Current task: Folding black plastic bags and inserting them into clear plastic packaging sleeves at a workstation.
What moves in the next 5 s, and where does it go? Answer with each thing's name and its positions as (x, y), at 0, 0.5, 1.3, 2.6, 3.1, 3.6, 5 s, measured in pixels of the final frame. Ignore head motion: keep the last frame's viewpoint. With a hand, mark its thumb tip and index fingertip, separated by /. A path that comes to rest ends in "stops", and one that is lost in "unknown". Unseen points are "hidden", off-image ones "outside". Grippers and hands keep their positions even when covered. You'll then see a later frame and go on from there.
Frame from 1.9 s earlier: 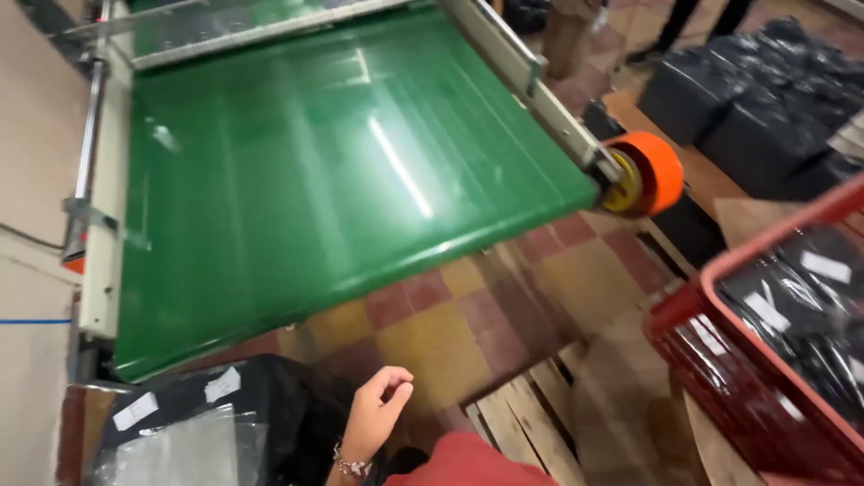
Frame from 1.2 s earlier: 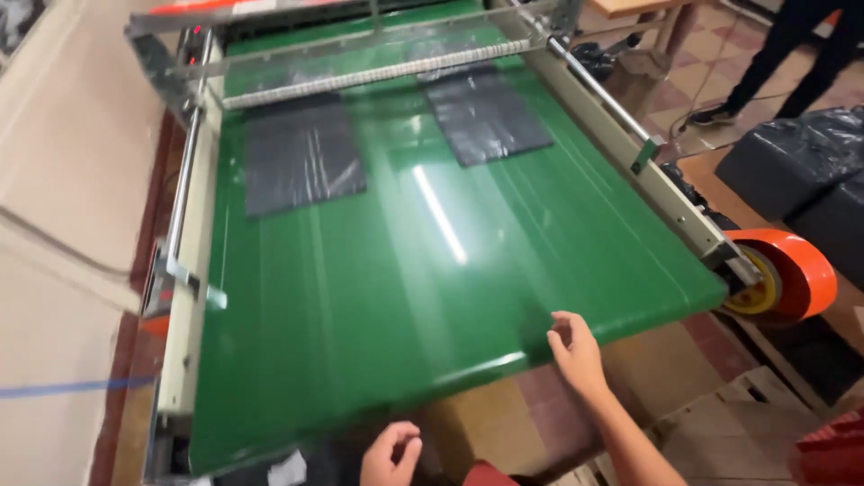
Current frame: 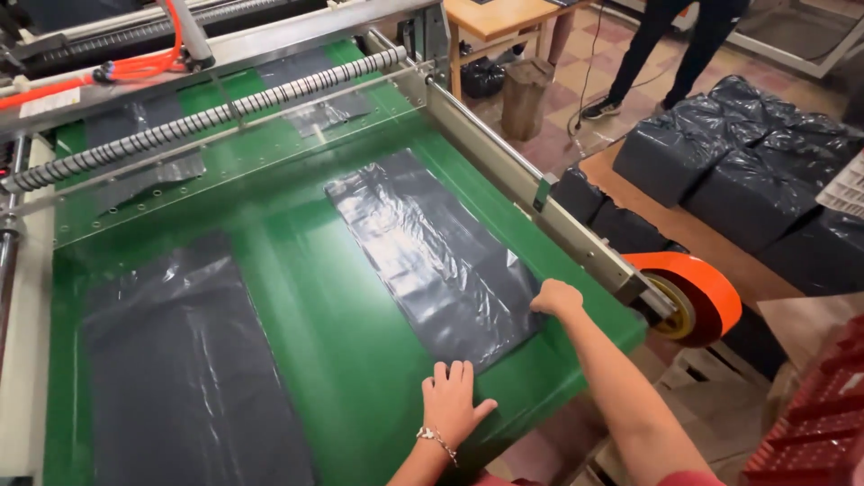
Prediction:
black plastic bag stack: (435, 257) (437, 219) (419, 251) (426, 289) (445, 300) (444, 306) (466, 335)
left hand: (495, 405)/(465, 373) (446, 371)/(443, 366) (385, 314)/(383, 315) (349, 317)/(364, 315) (452, 325)/(433, 297) (427, 376)/(424, 385) (420, 368)/(392, 351)
right hand: (537, 308)/(547, 308) (534, 283)/(523, 278) (450, 229)/(452, 228) (498, 324)/(486, 313) (418, 315)/(422, 288) (452, 396)/(433, 351) (502, 338)/(508, 330)

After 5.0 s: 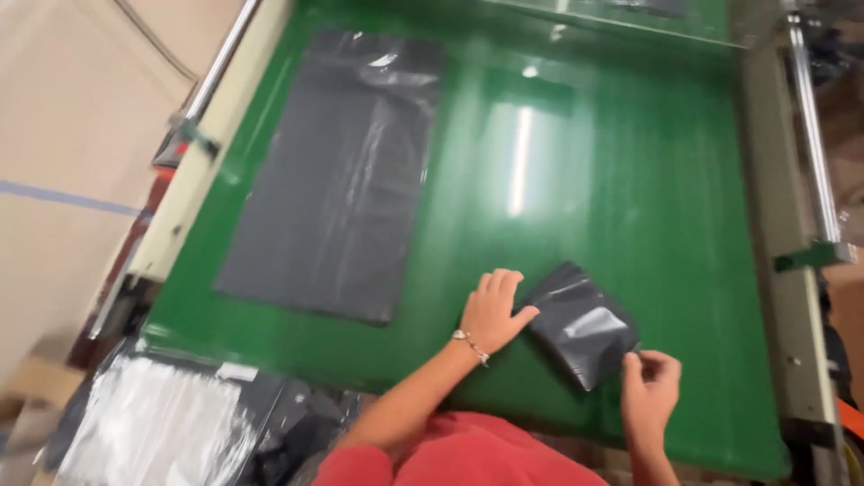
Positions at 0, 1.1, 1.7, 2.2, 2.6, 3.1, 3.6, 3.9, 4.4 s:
black plastic bag stack: (344, 175) (338, 167) (370, 238) (403, 231) (404, 231) (401, 225) (395, 245) (379, 252) (382, 242)
left hand: (533, 314)/(520, 280) (367, 305)/(357, 283) (254, 337)/(260, 327) (330, 172)/(326, 176) (326, 169)/(319, 172) (404, 225)/(394, 194) (300, 172)/(363, 199) (303, 196)/(323, 210) (318, 211)/(304, 198)
right hand: (630, 357)/(643, 356) (370, 288)/(355, 283) (422, 365)/(426, 358) (456, 170)/(468, 161) (456, 164)/(469, 158) (445, 172)/(457, 146) (433, 209)/(424, 195) (435, 280)/(417, 274) (437, 263)/(424, 262)

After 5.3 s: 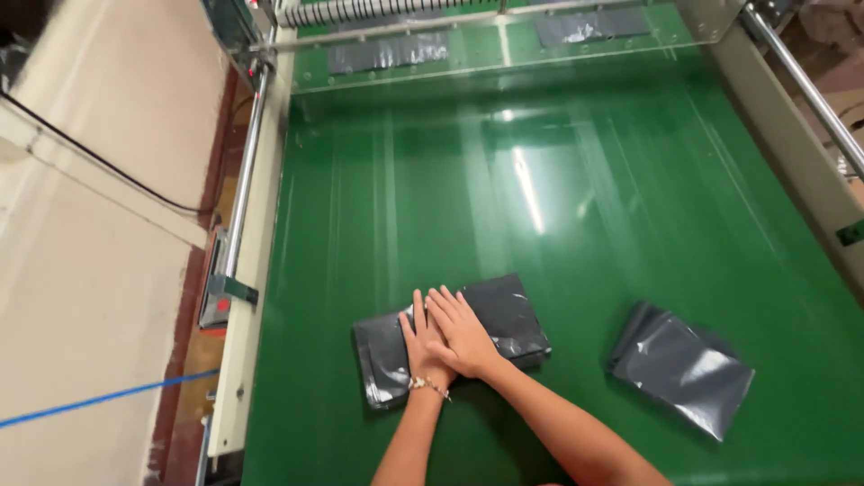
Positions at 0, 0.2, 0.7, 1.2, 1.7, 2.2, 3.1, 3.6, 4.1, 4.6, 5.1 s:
black plastic bag stack: (682, 370) (682, 370) (682, 370) (682, 370) (682, 370) (677, 378) (590, 456) (583, 476) (551, 426) (492, 378) (492, 394)
black plastic bag stack: (452, 337) (452, 339) (452, 337) (488, 367) (491, 367) (482, 365) (482, 365) (482, 365) (482, 365) hidden hidden
left hand: (454, 332)/(447, 301) (457, 338)/(424, 302) (398, 398)/(397, 408) (429, 354)/(453, 371) (449, 364)/(438, 371) (639, 370)/(612, 345) (562, 427)/(548, 408) (540, 451)/(532, 435) (503, 390)/(485, 377) (472, 347)/(436, 346) (480, 379)/(450, 357)
right hand: (422, 345)/(424, 299) (435, 348)/(446, 297) (460, 393)/(443, 353) (516, 413)/(502, 410) (554, 381)/(549, 371) (693, 380)/(714, 344) (616, 485)/(603, 412) outside/(598, 442) (563, 421)/(550, 383) (503, 366)/(487, 336) (492, 395)/(467, 341)

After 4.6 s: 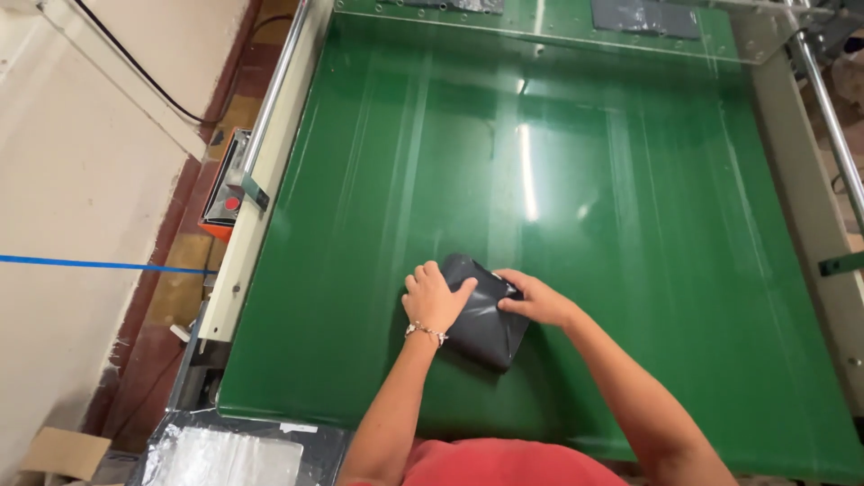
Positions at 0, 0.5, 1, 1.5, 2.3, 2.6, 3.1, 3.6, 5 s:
black plastic bag stack: (483, 316) (484, 325) (459, 348) (462, 343) (402, 440) outside outside (511, 430) (562, 375)
clear plastic sleeve: hidden hidden hidden outside outside outside outside (351, 336) (474, 293)
left hand: (473, 283)/(437, 277) (479, 306)/(454, 282) (360, 470)/(366, 468) outside outside outside outside (407, 327)/(407, 327) (566, 321)/(551, 301)
right hand: (497, 305)/(488, 277) (486, 323)/(472, 274) (477, 336)/(475, 323) (477, 332)/(479, 320) (412, 427)/(396, 395) outside outside (534, 431)/(521, 381) (587, 372)/(586, 339)

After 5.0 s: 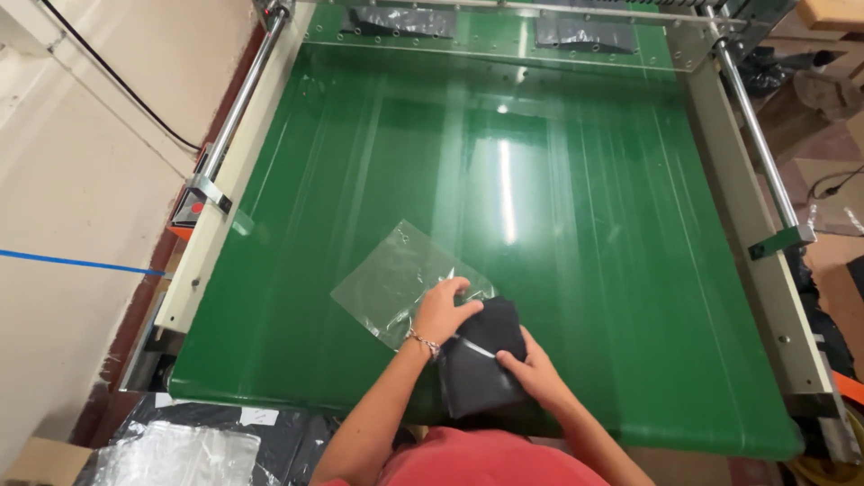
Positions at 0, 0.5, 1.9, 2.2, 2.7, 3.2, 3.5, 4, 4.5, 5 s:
black plastic bag stack: (482, 358) (470, 360) (429, 309) (405, 290) (358, 291) stops
clear plastic sleeve: (402, 283) (405, 288) (411, 278) (394, 281) (365, 295) (360, 294) (360, 294) (360, 294) (360, 294) (364, 284)
small white paper label: hidden hidden hidden hidden hidden hidden hidden (224, 422) (320, 392) (439, 349)
left hand: (480, 304)/(470, 287) (479, 301)/(477, 301) (418, 326)/(423, 314) (379, 319)/(381, 312) (319, 413)/(316, 415) (254, 412)/(249, 389) (251, 413)/(250, 392) (220, 423)/(218, 430) (302, 391)/(300, 394) (405, 356)/(390, 326)
right hand: (499, 352)/(505, 323) (483, 354)/(495, 318) (452, 344)/(452, 327) (441, 306)/(437, 309) (400, 285)/(399, 286) (437, 316)/(438, 305) (438, 317)/(439, 309) (441, 316)/(442, 307) (329, 398)/(332, 400) (450, 357)/(451, 351)

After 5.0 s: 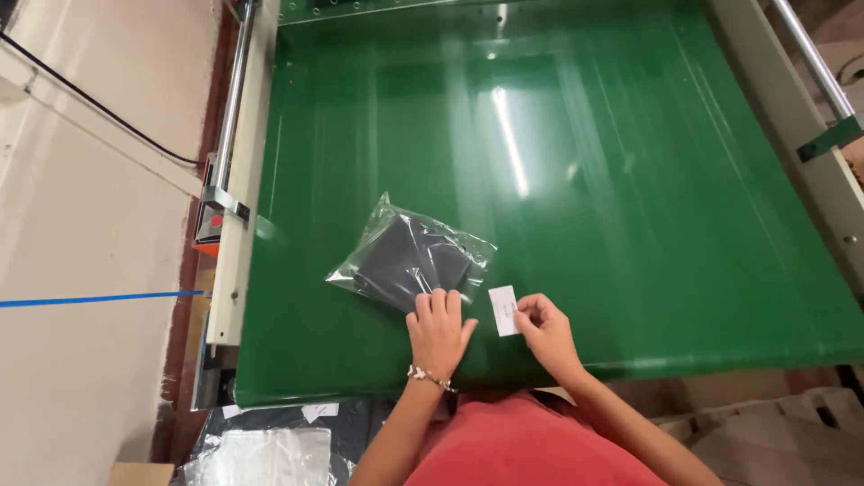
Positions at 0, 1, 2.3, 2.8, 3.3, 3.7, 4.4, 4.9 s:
black plastic bag stack: (412, 261) (412, 261) (382, 271) (380, 265) (383, 265) (385, 270) (379, 268) (425, 279)
clear plastic sleeve: (412, 261) (404, 264) (397, 274) (396, 271) (394, 270) (396, 274) (399, 275) (422, 278)
small white paper label: (505, 311) (408, 261) (421, 284) (416, 279) (403, 269) (401, 271) hidden hidden
left hand: (472, 323)/(453, 297) (436, 329)/(436, 328) (459, 248)/(453, 248) (462, 240)/(455, 238) (384, 301)/(394, 296) (389, 303)/(394, 293) (438, 259)/(427, 255) (473, 250)/(470, 251)
right hand: (518, 316)/(517, 310) (433, 286)/(436, 278) (433, 310)/(445, 299) (424, 316)/(424, 292) (435, 318)/(428, 293) (436, 323)/(426, 301) (470, 315)/(466, 308) (465, 330)/(498, 281)

